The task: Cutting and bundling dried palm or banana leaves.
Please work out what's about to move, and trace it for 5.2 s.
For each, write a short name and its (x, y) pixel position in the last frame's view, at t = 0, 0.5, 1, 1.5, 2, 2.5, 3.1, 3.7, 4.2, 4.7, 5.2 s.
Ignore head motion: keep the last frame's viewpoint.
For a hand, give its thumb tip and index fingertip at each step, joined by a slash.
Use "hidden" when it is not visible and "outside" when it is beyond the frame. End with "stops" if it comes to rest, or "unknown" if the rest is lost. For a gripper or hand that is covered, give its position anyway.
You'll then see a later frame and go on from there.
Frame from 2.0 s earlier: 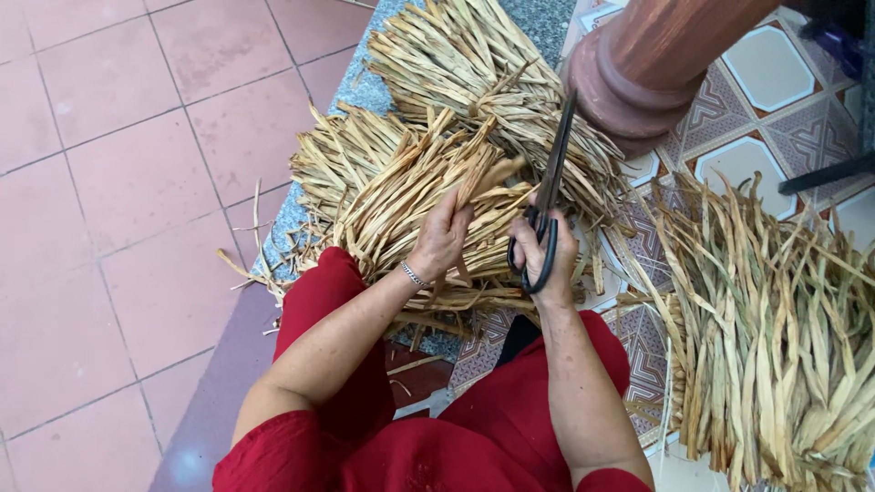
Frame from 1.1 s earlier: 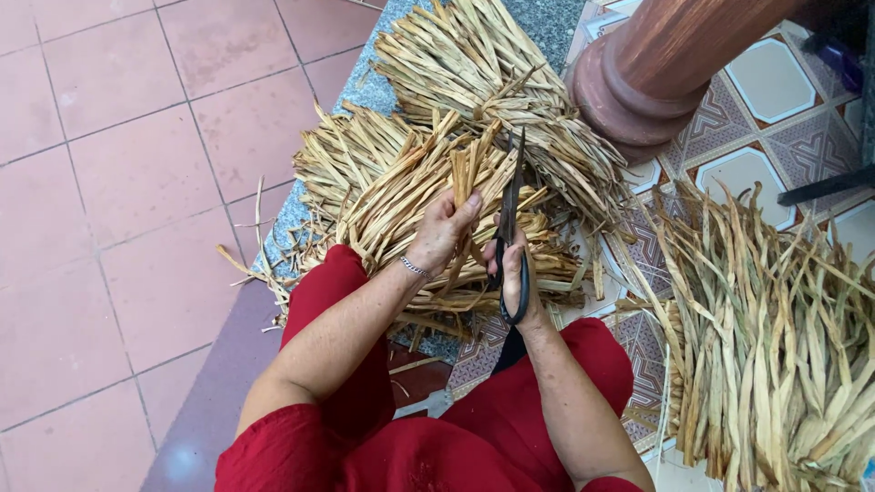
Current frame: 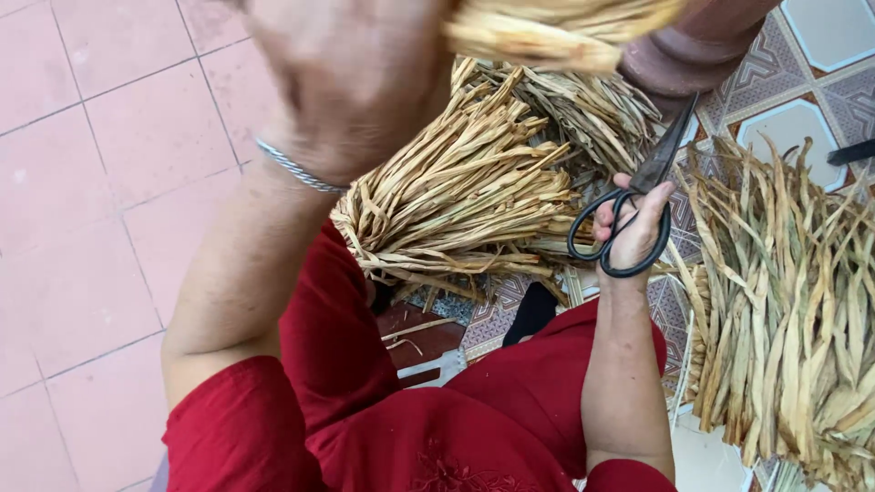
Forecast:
large black scissors: (643, 189) (637, 191) (606, 192) (532, 199) (527, 208) (586, 192) (636, 188) (628, 172) (591, 171) (515, 209) (511, 212)
handful of dried leaf strips: hidden (489, 137) (479, 135) (475, 151) (473, 160) (466, 157) (508, 164) (510, 199) (508, 198) (464, 169) (471, 178)
right hand: (673, 186)/(617, 180) (671, 191)/(612, 183) (628, 196)/(583, 192) (541, 214)/(520, 198) (530, 217)/(515, 206) (596, 199)/(560, 198) (665, 189)/(609, 181) (578, 184)/(612, 161) (548, 196)/(572, 163) (521, 223)/(520, 204) (509, 222)/(497, 207)

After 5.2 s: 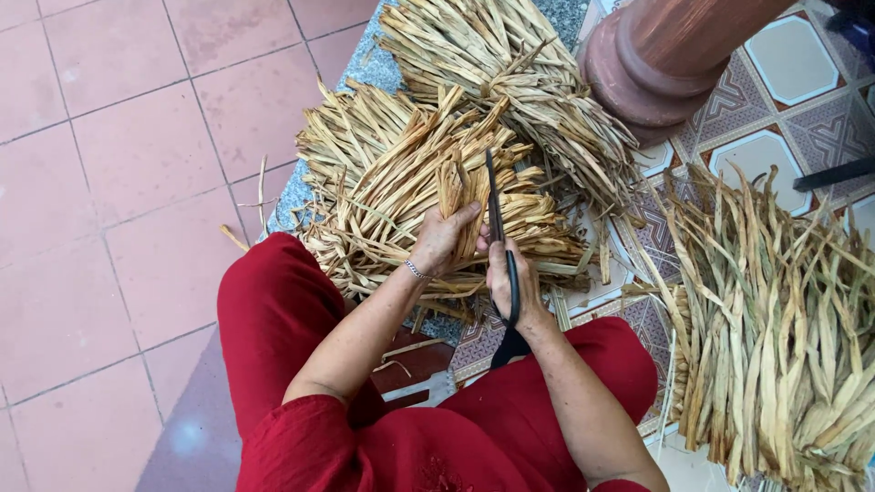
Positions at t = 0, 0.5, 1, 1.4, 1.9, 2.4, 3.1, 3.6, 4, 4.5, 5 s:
large black scissors: (498, 235) (560, 215) (563, 213) (561, 210) (559, 214) (511, 229) (506, 231) (499, 236) (502, 235) (552, 220) (554, 216)
handful of dried leaf strips: (458, 202) (425, 181) (461, 165) (454, 174) (463, 175) (454, 187) (459, 196) (450, 197) (458, 201) (411, 179) (450, 165)
left hand: (475, 204)/(479, 208) (443, 173)/(439, 173) (458, 178)/(455, 170) (456, 181)/(447, 174) (470, 187)/(463, 184) (482, 195)/(477, 191) (476, 199)/(478, 202) (464, 189)/(465, 196) (476, 198)/(476, 205) (437, 160)/(431, 163) (452, 179)/(441, 172)
right hand: (496, 244)/(484, 230) (569, 215)/(540, 217) (575, 215)/(543, 215) (571, 214)/(542, 215) (570, 216)/(541, 218) (515, 240)/(507, 223) (507, 240)/(492, 240) (504, 249)/(499, 227) (500, 246)/(494, 243) (568, 224)/(530, 222) (572, 217)/(531, 216)

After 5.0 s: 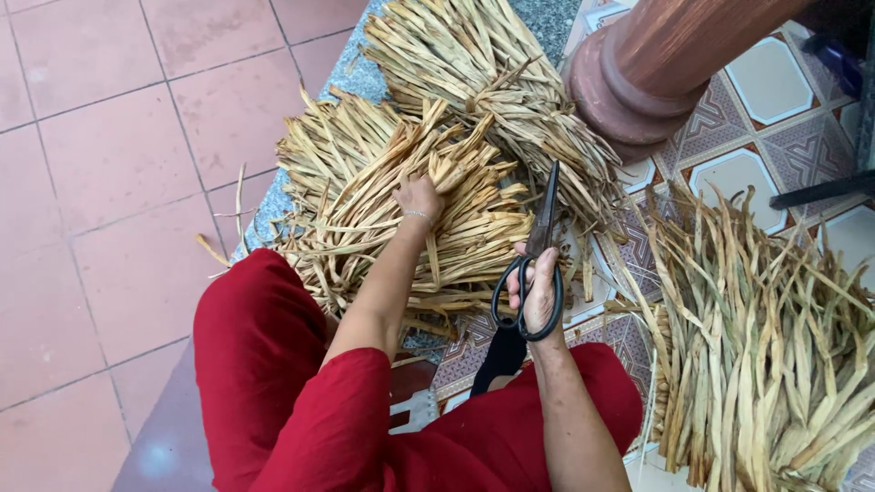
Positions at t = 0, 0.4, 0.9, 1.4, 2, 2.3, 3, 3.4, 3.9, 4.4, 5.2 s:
large black scissors: (539, 249) (535, 247) (530, 245) (532, 230) (555, 233) (544, 229) (565, 295) (490, 348) (501, 329) (513, 316) (541, 227)
handful of dried leaf strips: (437, 184) (422, 179) (428, 219) (454, 230) (461, 234) (462, 236) (436, 198) (450, 195) (481, 241) (457, 219) (444, 241)
left hand: (439, 199)/(428, 191) (436, 196)/(430, 178) (452, 228)/(451, 213) (457, 250)/(456, 241) (465, 258)/(472, 233) (478, 264)/(481, 240) (459, 214)/(454, 198) (474, 203)/(470, 183) (477, 254)/(474, 245) (469, 239)/(473, 214) (460, 260)/(462, 244)
right hand: (557, 252)/(515, 246) (543, 251)/(515, 248) (493, 255)/(517, 238) (493, 249)/(514, 231) (506, 249)/(540, 215) (504, 247)/(529, 220) (543, 295)/(550, 282) (478, 367)/(492, 353) (487, 335)/(502, 326) (497, 326)/(513, 315) (499, 241)/(518, 222)

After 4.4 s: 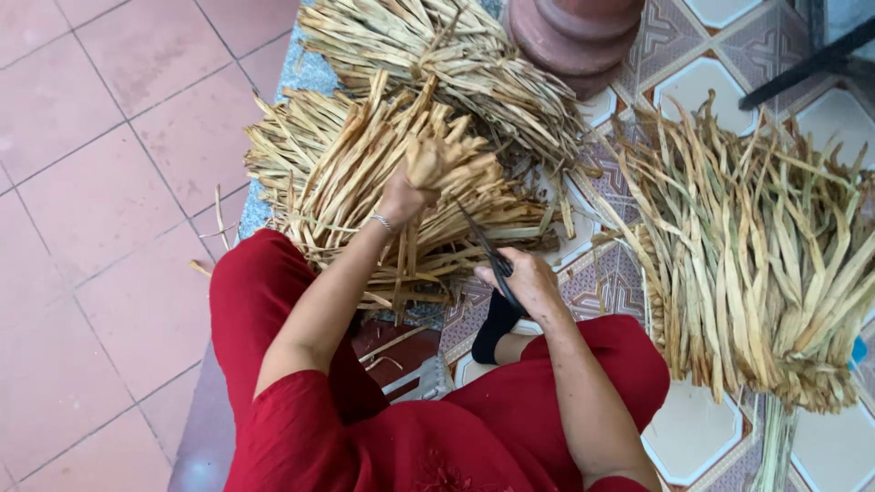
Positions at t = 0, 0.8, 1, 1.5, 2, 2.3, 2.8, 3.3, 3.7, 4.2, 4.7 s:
large black scissors: (492, 257) (491, 156) (486, 150) (466, 144) (476, 152) (467, 154) (424, 200) (426, 195) (417, 203) (425, 198) (479, 183)
handful of dried leaf strips: (421, 178) (404, 194) (395, 181) (394, 175) (391, 170) (386, 174) (356, 169) (361, 171) (366, 171) (380, 174) (330, 154)
left hand: (437, 195)/(436, 170) (424, 210)/(424, 194) (423, 197)/(419, 177) (425, 195)/(417, 163) (418, 176)/(417, 158) (415, 180)/(410, 162) (381, 161)/(372, 150) (388, 167)/(381, 151) (387, 167)/(384, 155) (389, 158)/(401, 156) (367, 160)/(351, 137)
right hand: (478, 270)/(494, 257) (453, 179)/(469, 158) (445, 174)/(462, 151) (432, 190)/(448, 145) (442, 183)/(460, 148) (432, 188)/(449, 153) (431, 213)/(415, 189) (426, 209)/(417, 205) (418, 235)/(419, 190) (421, 221)/(425, 193) (460, 189)/(463, 187)

